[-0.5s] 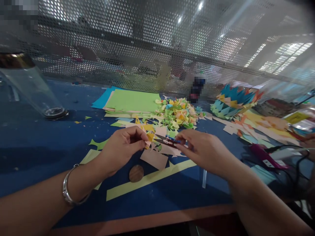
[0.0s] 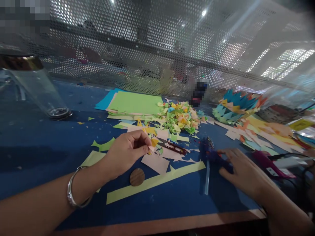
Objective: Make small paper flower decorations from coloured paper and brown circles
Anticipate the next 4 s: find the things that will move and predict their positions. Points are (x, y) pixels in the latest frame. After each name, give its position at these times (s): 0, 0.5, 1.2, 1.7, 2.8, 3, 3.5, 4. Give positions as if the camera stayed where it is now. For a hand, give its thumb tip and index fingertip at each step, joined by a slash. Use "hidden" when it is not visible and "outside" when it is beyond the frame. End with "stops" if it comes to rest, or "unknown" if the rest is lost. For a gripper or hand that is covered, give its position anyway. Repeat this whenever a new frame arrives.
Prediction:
small yellow paper piece: (154, 142) (156, 145) (159, 153) (160, 153) (158, 147) (156, 146) (156, 147) (153, 147)
blue hot glue gun: (214, 156) (209, 162) (195, 179) (194, 181) (200, 169) (214, 152) (208, 150) (208, 150)
left hand: (152, 147)/(153, 148) (152, 150)/(153, 150) (154, 156)/(156, 157) (154, 157)/(155, 157) (155, 151)/(153, 148) (156, 150)/(154, 138) (157, 151)/(154, 147) (155, 151)/(154, 144)

